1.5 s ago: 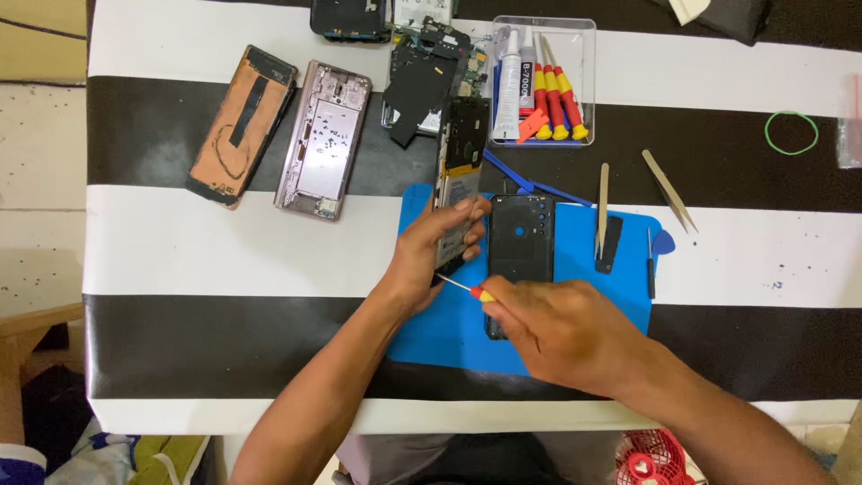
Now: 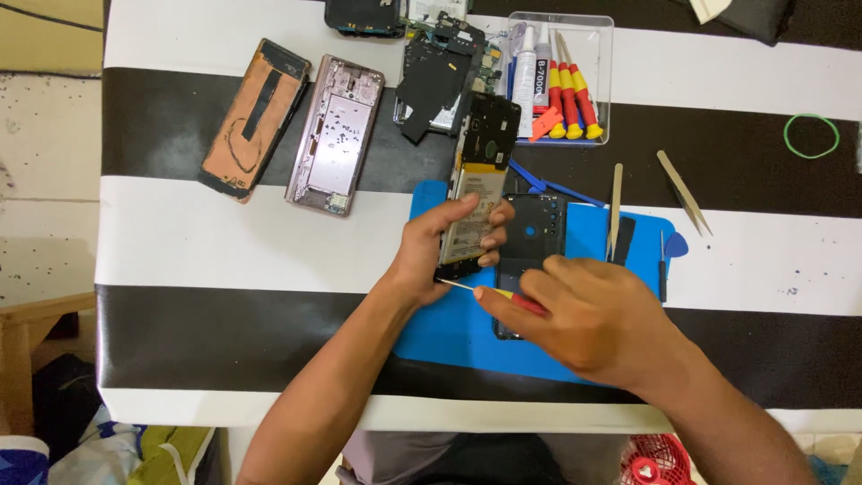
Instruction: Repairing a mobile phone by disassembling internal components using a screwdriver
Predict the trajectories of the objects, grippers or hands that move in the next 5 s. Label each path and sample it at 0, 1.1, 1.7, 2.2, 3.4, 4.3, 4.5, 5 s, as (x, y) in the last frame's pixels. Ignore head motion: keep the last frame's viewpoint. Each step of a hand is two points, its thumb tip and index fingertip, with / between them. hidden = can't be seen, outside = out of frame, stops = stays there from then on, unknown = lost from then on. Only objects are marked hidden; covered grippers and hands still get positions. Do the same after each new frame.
opened black phone with exposed battery: (477, 186) (451, 174) (437, 161) (446, 167) stops
red and yellow screwdriver: (512, 299) (552, 287) (606, 216) (599, 216) (601, 224) (550, 242) (550, 244) (574, 233)
left hand: (475, 198)/(499, 198) (468, 201)/(477, 177) (457, 219)/(486, 147) (439, 214)/(505, 143) (446, 218)/(500, 145) (456, 217)/(473, 145) stops
right hand: (506, 301)/(478, 296) (543, 299)/(529, 276) (613, 225)/(606, 208) (608, 215)/(593, 205) (618, 218)/(594, 215) (544, 248)/(565, 203) (547, 250)/(568, 203) (578, 232)/(616, 187)

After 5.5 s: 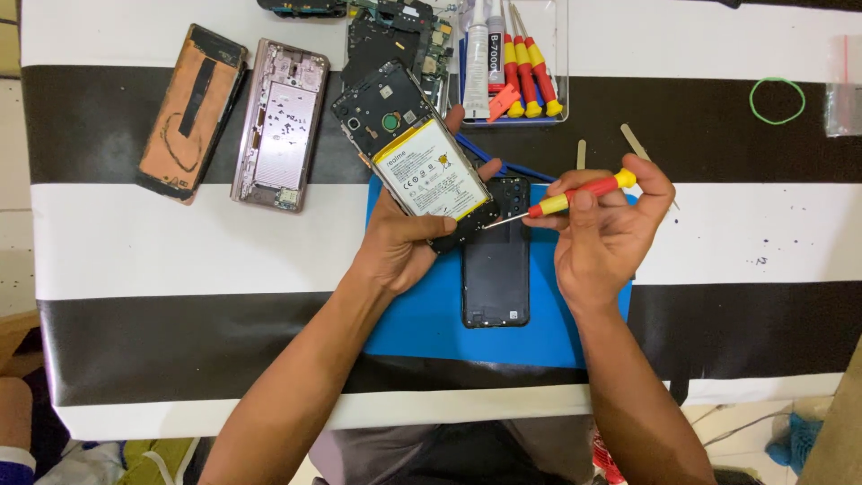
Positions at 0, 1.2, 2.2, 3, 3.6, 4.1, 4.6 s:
red and yellow screwdriver: (566, 199) (592, 195) (569, 197) stops
left hand: (462, 226)/(433, 117) (474, 233)/(445, 136) (475, 224)/(453, 144) (474, 224)/(455, 143) (475, 225)/(452, 150) stops
right hand: (583, 191)/(627, 165) (614, 188)/(655, 162) (589, 192)/(624, 161) (585, 192)/(626, 162) (584, 191)/(623, 157) (589, 193)/(626, 164) (586, 192)/(626, 163)

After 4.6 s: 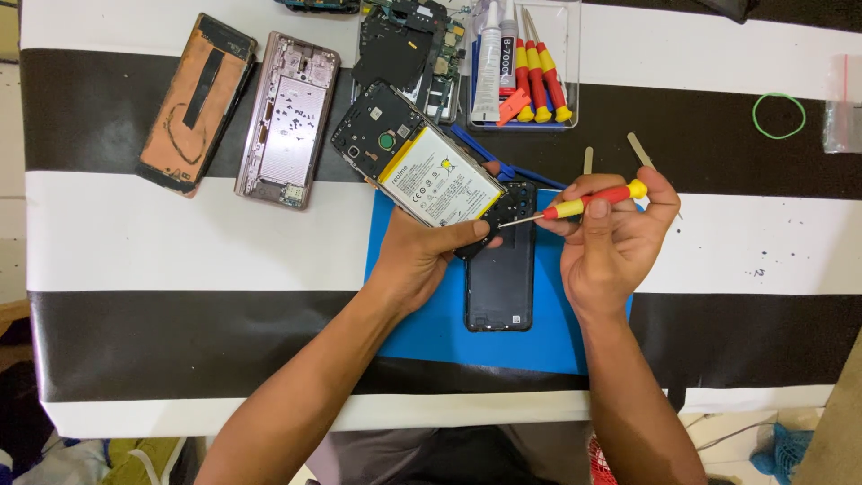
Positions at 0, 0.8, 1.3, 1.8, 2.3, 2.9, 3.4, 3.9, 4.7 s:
opened black phone with exposed battery: (419, 167) (420, 167) (412, 167) (411, 167) (399, 162) (404, 163) stops
red and yellow screwdriver: (576, 206) (575, 206) (574, 208) (574, 205) (573, 213) (547, 226) (545, 223) (550, 222) (544, 228)
left hand: (487, 228)/(464, 157) (489, 228)/(466, 159) (488, 228)/(460, 156) (487, 224)/(460, 161) (479, 213)/(445, 163) (498, 200)/(462, 159) (497, 201)/(461, 165) (485, 205)/(452, 167) (498, 207)/(462, 167)
right hand: (597, 201)/(637, 173) (596, 201)/(637, 173) (594, 199)/(638, 179) (596, 196)/(636, 173) (582, 209)/(639, 203) (532, 236)/(606, 220) (538, 233)/(614, 213) (527, 235)/(615, 205) (527, 231)/(595, 212)

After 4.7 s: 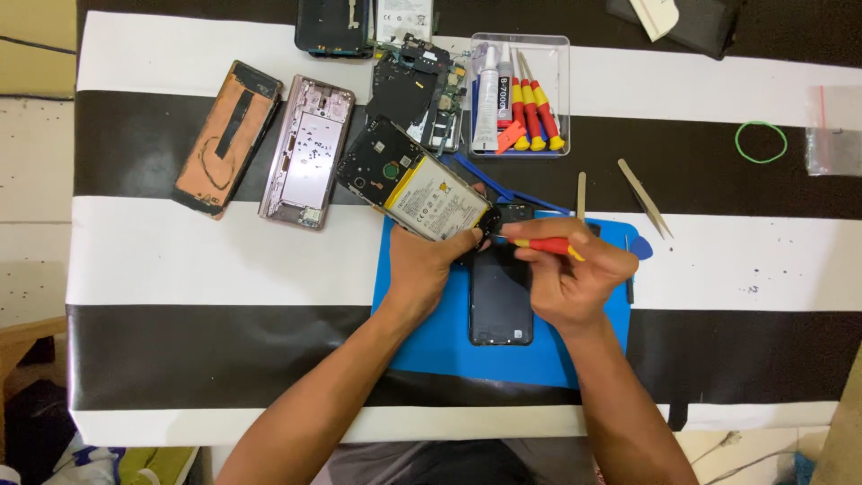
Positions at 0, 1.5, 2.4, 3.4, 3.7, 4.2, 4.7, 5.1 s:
opened black phone with exposed battery: (418, 187) (423, 189) (429, 191) (426, 187) (431, 187) stops
left hand: (498, 227)/(465, 191) (500, 232)/(475, 197) (491, 238)/(468, 202) (494, 235)/(470, 202) (505, 238)/(480, 200) (491, 243)/(477, 208) (498, 244)/(480, 208) (495, 238)/(475, 204)
right hand: (523, 247)/(582, 228) (533, 237)/(580, 204) (507, 251)/(534, 232) (528, 237)/(586, 218) (511, 254)/(540, 241) (522, 247)/(580, 220) (522, 250)/(558, 227) (519, 243)/(545, 230)

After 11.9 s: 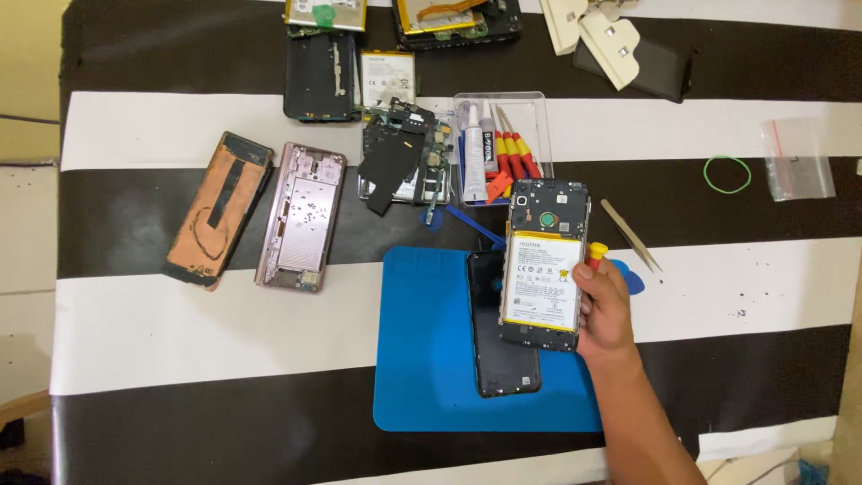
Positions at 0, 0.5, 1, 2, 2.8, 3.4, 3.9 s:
opened black phone with exposed battery: (544, 264) (538, 268) (529, 273) (499, 264) (502, 282) (444, 237) (439, 231)
red and yellow screwdriver: (593, 267) (588, 268) (580, 270) (593, 215) (550, 242) (603, 231) (538, 340)
right hand: (578, 270)/(572, 284) (572, 266)/(571, 285) (561, 274)/(547, 277) (569, 226)/(578, 167) (523, 258)/(540, 198) (594, 242)/(601, 204) (528, 350)/(562, 315)

